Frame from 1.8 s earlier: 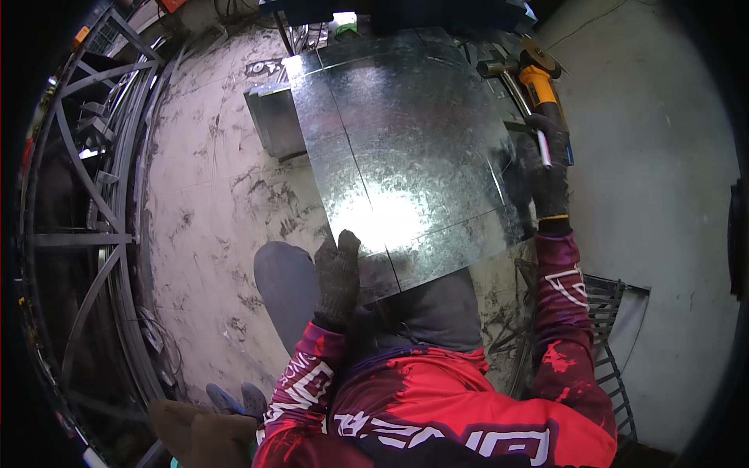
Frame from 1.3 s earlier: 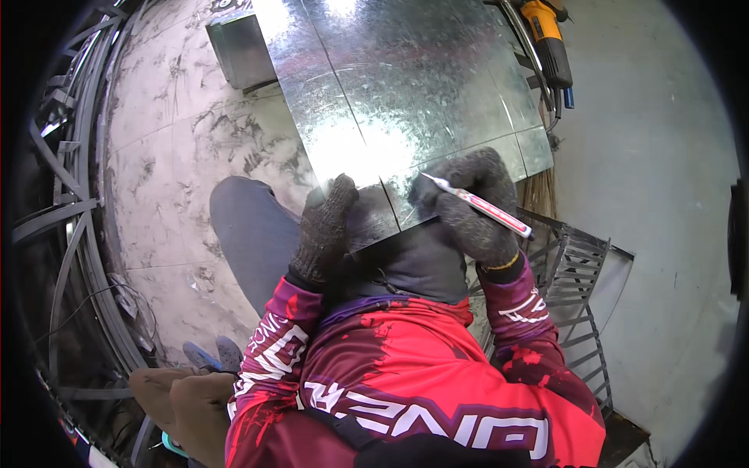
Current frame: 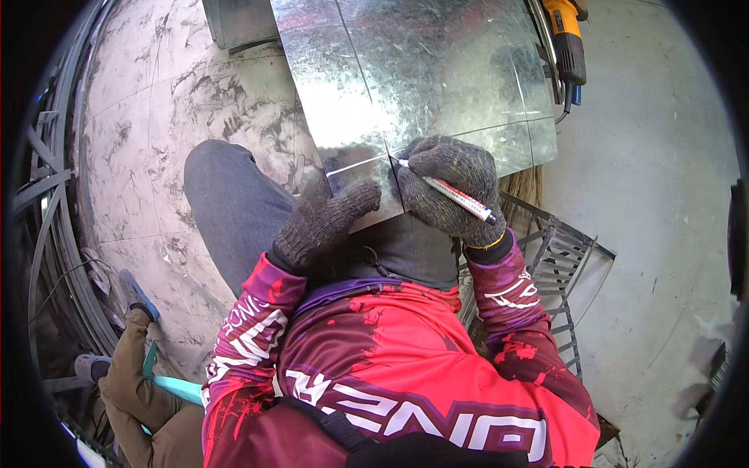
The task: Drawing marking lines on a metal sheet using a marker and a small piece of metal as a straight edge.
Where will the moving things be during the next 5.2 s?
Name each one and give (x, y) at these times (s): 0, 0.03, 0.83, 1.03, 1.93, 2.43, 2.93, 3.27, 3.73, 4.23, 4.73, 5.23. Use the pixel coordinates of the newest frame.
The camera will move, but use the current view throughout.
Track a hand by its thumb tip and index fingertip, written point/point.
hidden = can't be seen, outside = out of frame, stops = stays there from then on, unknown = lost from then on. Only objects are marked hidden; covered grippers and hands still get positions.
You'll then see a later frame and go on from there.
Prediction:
white marker with red label: (447, 191) (447, 191) (450, 192) (449, 192) (451, 193) (452, 193) (451, 192) (455, 196) (456, 199) (458, 203) stops
left hand: (374, 201)/(371, 182) (373, 200)/(371, 183) (369, 189)/(370, 183) (371, 190)/(371, 184) (370, 188)/(370, 182) (370, 191)/(368, 167) (370, 190)/(369, 169) (368, 189)/(371, 173) (370, 189)/(371, 169) (370, 190)/(372, 169) (372, 194)/(372, 171) (368, 207)/(370, 182)
right hand: (402, 178)/(415, 168) (401, 178)/(415, 168) (400, 180)/(413, 172) (402, 179)/(415, 169) (402, 181)/(412, 167) (403, 180)/(413, 170) (402, 182)/(414, 168) (403, 185)/(413, 172) (405, 188)/(416, 182) (406, 192)/(418, 183) (407, 193)/(418, 186) (408, 199)/(420, 189)

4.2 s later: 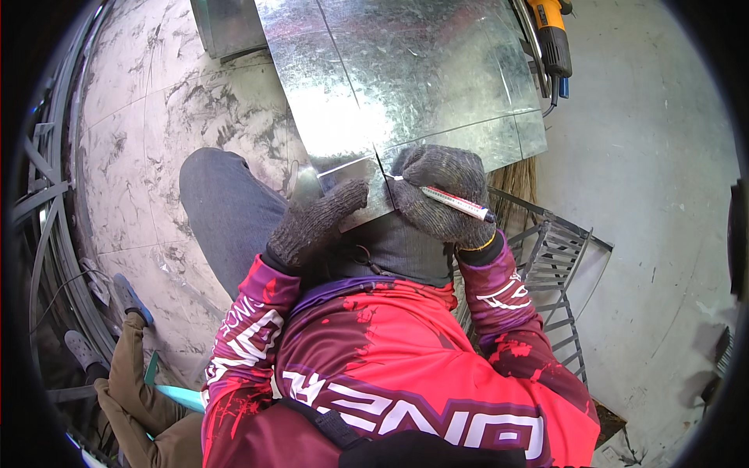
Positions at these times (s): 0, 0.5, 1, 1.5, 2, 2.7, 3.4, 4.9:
white marker with red label: (446, 199) (446, 202) (448, 203) (447, 206) (447, 206) (448, 212) (445, 212) (449, 220)
left hand: (359, 190)/(361, 170) (361, 194)/(361, 171) (358, 207)/(360, 182) (357, 186)/(359, 178) stops
right hand: (393, 190)/(405, 180) (395, 191)/(405, 184) (396, 197)/(407, 187) (398, 196)/(406, 187) (399, 196)/(407, 188) (400, 202)/(410, 194) (401, 198)/(409, 192) (406, 214)/(415, 203)

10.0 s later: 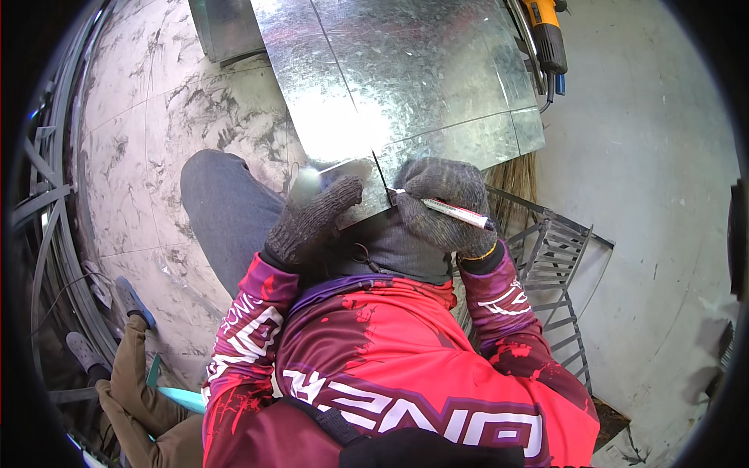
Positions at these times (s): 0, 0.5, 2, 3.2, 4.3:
white marker with red label: (445, 208) (444, 208) (443, 198) (442, 203) (438, 183)
right hand: (399, 200)/(407, 191) (399, 198)/(404, 189) (397, 192)/(405, 180) (396, 194)/(404, 184) (391, 174)/(398, 165)

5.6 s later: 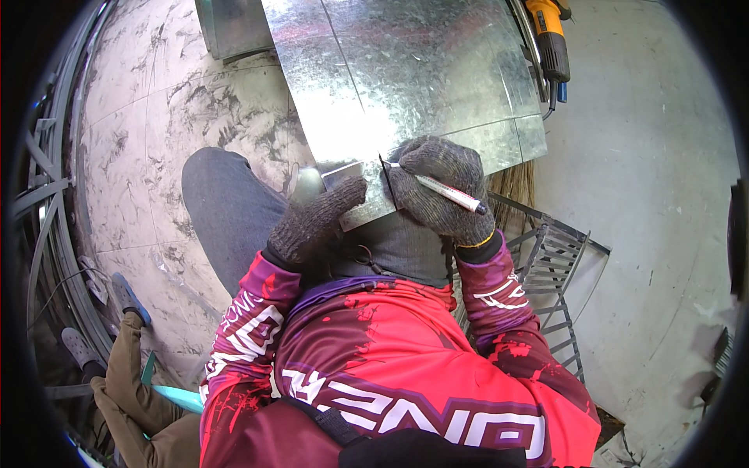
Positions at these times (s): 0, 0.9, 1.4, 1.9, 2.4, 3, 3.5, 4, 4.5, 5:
large galvanized metal sheet: (405, 69) (405, 69) (405, 70) (405, 69) (405, 68) (402, 71) (397, 76) (392, 79) stops
white marker with red label: (439, 188) (443, 199) (444, 200) (443, 202) (445, 205) (492, 205) (465, 208) (423, 220) (408, 215) (407, 215)
left hand: (356, 185)/(356, 173) (357, 187)/(355, 170) (359, 185)/(359, 173) (359, 185)/(358, 171) (360, 187)/(360, 173) (334, 178)/(341, 175) (310, 175)/(309, 164) (300, 181)/(302, 193) (308, 174)/(318, 181) (314, 178)/(315, 177)
right hand: (394, 179)/(404, 173) (395, 188)/(406, 181) (394, 191)/(406, 182) (396, 194)/(407, 184) (399, 197)/(408, 189) (451, 195)/(465, 176) (428, 203)/(440, 178) (385, 212)/(395, 195) (374, 211)/(382, 200) (373, 212)/(379, 197)

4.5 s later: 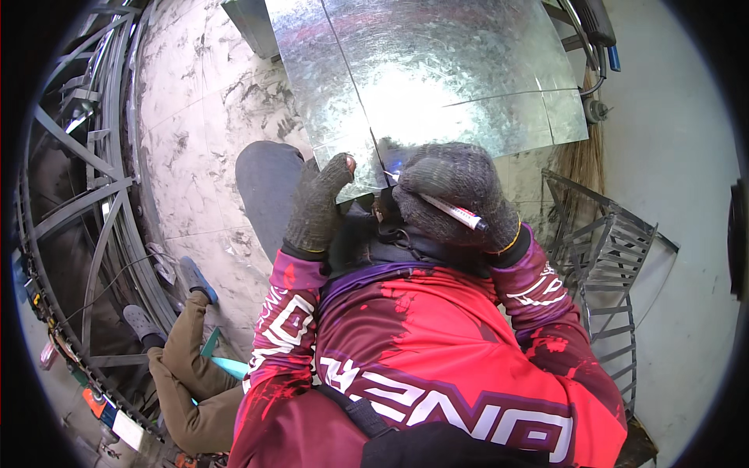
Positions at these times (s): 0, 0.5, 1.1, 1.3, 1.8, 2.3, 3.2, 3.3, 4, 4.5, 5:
left hand: (344, 163)/(357, 170) (351, 167)/(356, 165) (353, 188)/(355, 156) (354, 192)/(356, 157) (360, 197)/(353, 154) (353, 174)/(355, 156) (358, 196)/(350, 153) (359, 184)/(356, 157) (357, 168)/(358, 162) (360, 177)/(360, 158) (354, 161)/(365, 157)

